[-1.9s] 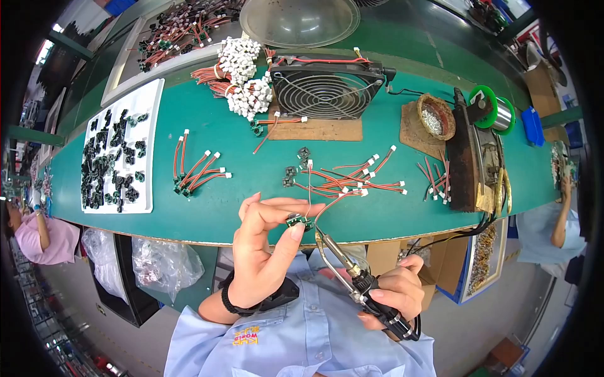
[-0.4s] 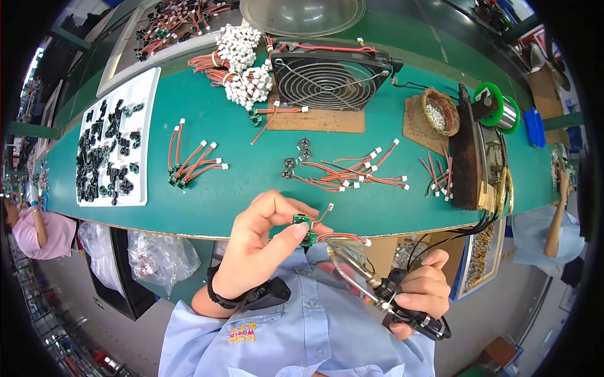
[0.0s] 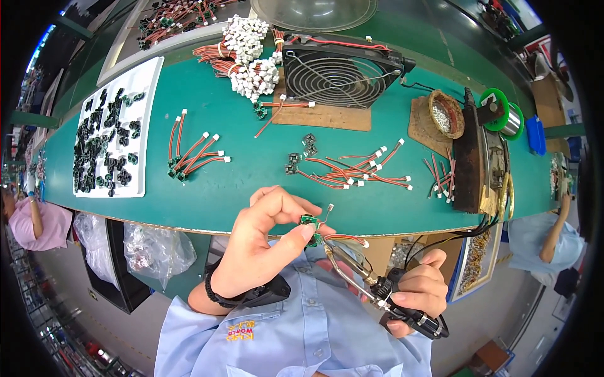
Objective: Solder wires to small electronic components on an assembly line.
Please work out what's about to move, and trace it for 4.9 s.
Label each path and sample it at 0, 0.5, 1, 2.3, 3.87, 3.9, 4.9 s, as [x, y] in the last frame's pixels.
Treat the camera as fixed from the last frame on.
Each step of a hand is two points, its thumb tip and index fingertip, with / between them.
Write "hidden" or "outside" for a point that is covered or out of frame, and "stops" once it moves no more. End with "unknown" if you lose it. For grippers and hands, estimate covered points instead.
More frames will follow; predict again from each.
black soldering iron with solder feed tube: [383, 288] [382, 288] [383, 291] [437, 193] [444, 213] [445, 213] [369, 283]
green circuit board pair with two red leads: [311, 229] [311, 229] [312, 229] [307, 236] [314, 242] [314, 241] [302, 208]
left hand: [309, 231]/[301, 225] [310, 232]/[305, 228] [310, 231]/[301, 227] [305, 235]/[301, 230] [313, 240]/[318, 235] [312, 237]/[317, 232] [297, 210]/[297, 206]
right hand: [383, 324]/[391, 296] [381, 324]/[390, 295] [383, 327]/[392, 299] [426, 190]/[446, 172] [421, 230]/[443, 213] [422, 232]/[445, 213] [354, 310]/[377, 283]

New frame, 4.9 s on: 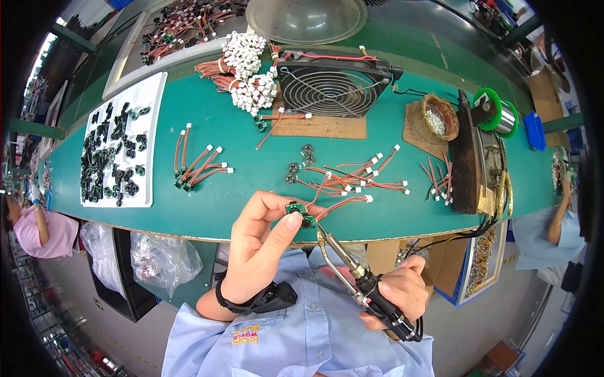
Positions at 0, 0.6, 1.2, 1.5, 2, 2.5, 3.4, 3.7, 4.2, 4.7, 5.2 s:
black soldering iron with solder feed tube: [368, 285] [367, 284] [371, 286] [429, 242] [448, 199] [380, 280] [371, 286] [372, 286] [380, 279] [448, 191] [438, 214]
green circuit board pair with two red leads: [300, 214] [302, 213] [302, 218] [301, 220] [302, 220] [304, 216] [304, 219] [306, 220] [306, 219] [304, 229] [313, 229]
left hand: [295, 216]/[296, 212] [297, 216]/[295, 214] [300, 223]/[295, 217] [293, 221]/[295, 215] [294, 214]/[296, 215] [301, 214]/[300, 211] [300, 220]/[299, 214] [301, 222]/[298, 215] [300, 221]/[299, 215] [297, 222]/[307, 216] [312, 239]/[317, 229]
right hand: [354, 312]/[375, 284] [354, 310]/[376, 284] [357, 323]/[384, 282] [412, 268]/[440, 242] [431, 196]/[454, 176] [366, 322]/[389, 288] [358, 319]/[377, 294] [359, 320]/[379, 291] [369, 318]/[391, 283] [433, 191]/[453, 175] [420, 230]/[443, 212]

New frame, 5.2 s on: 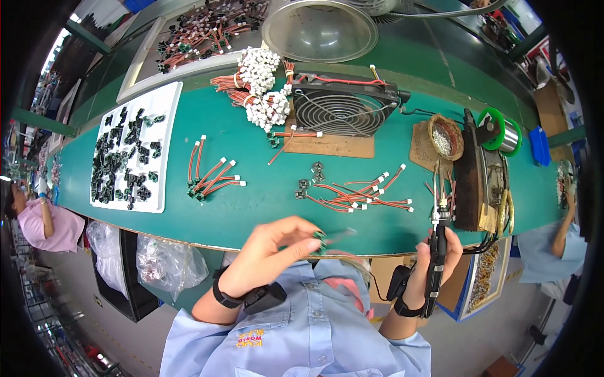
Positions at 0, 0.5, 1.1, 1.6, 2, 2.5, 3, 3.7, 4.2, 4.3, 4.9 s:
black soldering iron with solder feed tube: [440, 231] [443, 232] [439, 235] [436, 240] [410, 248] [377, 250] [375, 249] [377, 245] [399, 237] [401, 238] [378, 246]
green circuit board pair with two red leads: [319, 242] [275, 170] [284, 150] stops
small green and black circuit board pair: [302, 188] [302, 188] [302, 188] [302, 188] [302, 188] [302, 188] [302, 188] [302, 188] [302, 188] [303, 194] [311, 235]
red and black lead with white connector: [284, 147] [284, 147] [263, 149] [250, 151] [320, 251] [346, 281] [346, 279] [355, 258] [376, 254] [378, 254] [359, 270]
single green circuit board with one red lead: [290, 134] [290, 134] [290, 134] [275, 144] [266, 146] stops
left hand: [317, 252]/[323, 243] [272, 170]/[272, 164] [262, 158]/[255, 151] [231, 161]/[226, 158] [292, 251]/[294, 236] [334, 291]/[333, 272] [334, 281]/[332, 277] [344, 267]/[343, 260] [309, 231]/[318, 214] [293, 215]/[305, 191] [290, 274]/[294, 253]
right hand: [422, 246]/[444, 229] [425, 251]/[446, 234] [421, 254]/[443, 238] [419, 259]/[441, 242] [382, 274]/[403, 259] [350, 282]/[372, 272] [348, 281]/[368, 270] [352, 271]/[368, 257] [373, 259]/[392, 252] [376, 261]/[397, 252] [357, 271]/[375, 260]

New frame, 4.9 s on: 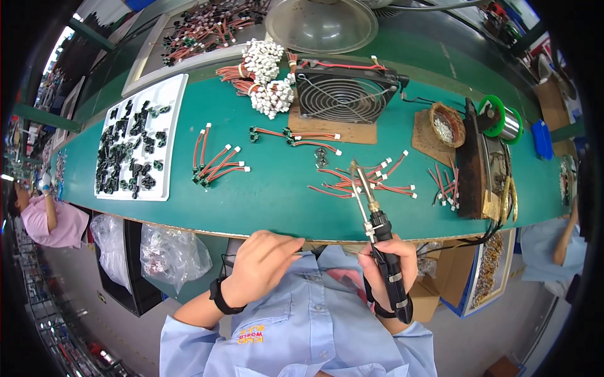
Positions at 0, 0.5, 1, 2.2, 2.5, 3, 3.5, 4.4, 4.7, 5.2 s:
black soldering iron with solder feed tube: [380, 231] [362, 235] [351, 236] [351, 236] [353, 236] [353, 237] [354, 237] [357, 237] [357, 236] [375, 227]
small green and black circuit board pair: [313, 218] [322, 260] [317, 263] [319, 263] [321, 263] [321, 263] [324, 263] [323, 262] [323, 262] [329, 267]
red and black lead with white connector: [360, 253] [336, 267] [329, 266] [331, 265] [332, 265] [332, 266] [335, 266] [338, 266] [338, 266] [345, 263]
left hand: [293, 261]/[297, 239] [311, 252]/[328, 244] [304, 252]/[320, 247] [308, 254]/[321, 249] [310, 254]/[323, 248] [310, 255]/[321, 246] [312, 258]/[323, 247] [315, 255]/[318, 243] [315, 258]/[319, 244] [324, 265]/[322, 249]
right hand: [360, 257]/[378, 244] [339, 269]/[361, 249] [330, 268]/[352, 253] [334, 268]/[350, 253] stops

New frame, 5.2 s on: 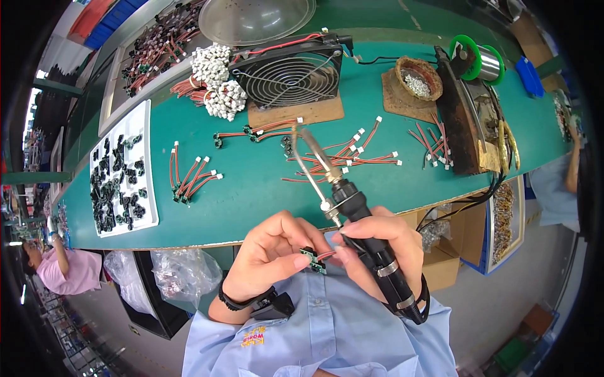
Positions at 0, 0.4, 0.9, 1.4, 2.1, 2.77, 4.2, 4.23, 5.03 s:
black soldering iron with solder feed tube: [355, 209] [392, 186] [363, 259] [361, 258] [361, 257] [361, 260] [365, 266] [366, 265] [379, 264]
small green and black circuit board pair: [313, 261] [313, 248] [294, 204] [293, 205] [294, 206] [291, 207] [295, 211] stops
red and black lead with white connector: [329, 254] [343, 239] [322, 179] [321, 181] [320, 182] [320, 182] [325, 185] stops
left hand: [307, 260]/[304, 243] [306, 242]/[302, 230] [291, 206]/[281, 203] [293, 209]/[281, 205] [296, 211]/[283, 206] [295, 211]/[281, 206] [295, 215]/[284, 210] [295, 215]/[283, 210] [289, 211]/[279, 207]
right hand: [341, 246]/[353, 227] [357, 238]/[388, 203] [356, 293]/[375, 264] [355, 287]/[365, 266] [356, 289]/[367, 264] [355, 293]/[368, 268] [362, 291]/[372, 273] [363, 291]/[374, 273] [380, 297]/[391, 269]

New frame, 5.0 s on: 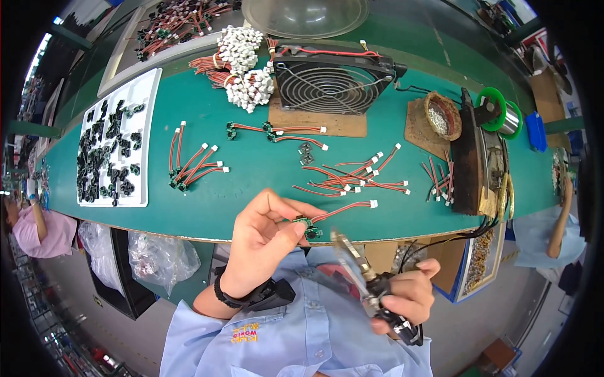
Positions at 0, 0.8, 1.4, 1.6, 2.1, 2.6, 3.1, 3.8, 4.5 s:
black soldering iron with solder feed tube: [377, 287] [360, 287] [439, 222] [437, 192] [410, 191] [389, 224] [370, 233] [394, 223] [374, 233]
small green and black circuit board pair: [308, 227] [305, 229] [303, 234] [283, 231] [278, 231] [321, 238] [321, 241] [322, 245] [318, 258]
red and black lead with white connector: [344, 208] [343, 210] [343, 217] [322, 212] [310, 206] [334, 215] [341, 218] [351, 221] [345, 254]
red and black lead with white connector: [385, 188] [385, 188] [385, 188] [385, 188] [385, 191] [352, 251] [354, 256] [356, 262] [336, 279]
left hand: [303, 225]/[292, 218] [305, 228]/[291, 222] [296, 230]/[285, 223] [274, 229]/[265, 223] [274, 235]/[265, 224] [318, 249]/[331, 242] [316, 264]/[327, 259] [319, 254]/[318, 230] [302, 252]/[324, 241]
right hand: [372, 316]/[389, 293] [351, 313]/[359, 299] [418, 237]/[443, 219] [423, 196]/[441, 179] [390, 203]/[398, 194] [359, 257]/[379, 247] [350, 276]/[353, 258] [353, 262]/[387, 247] [330, 279]/[365, 271]

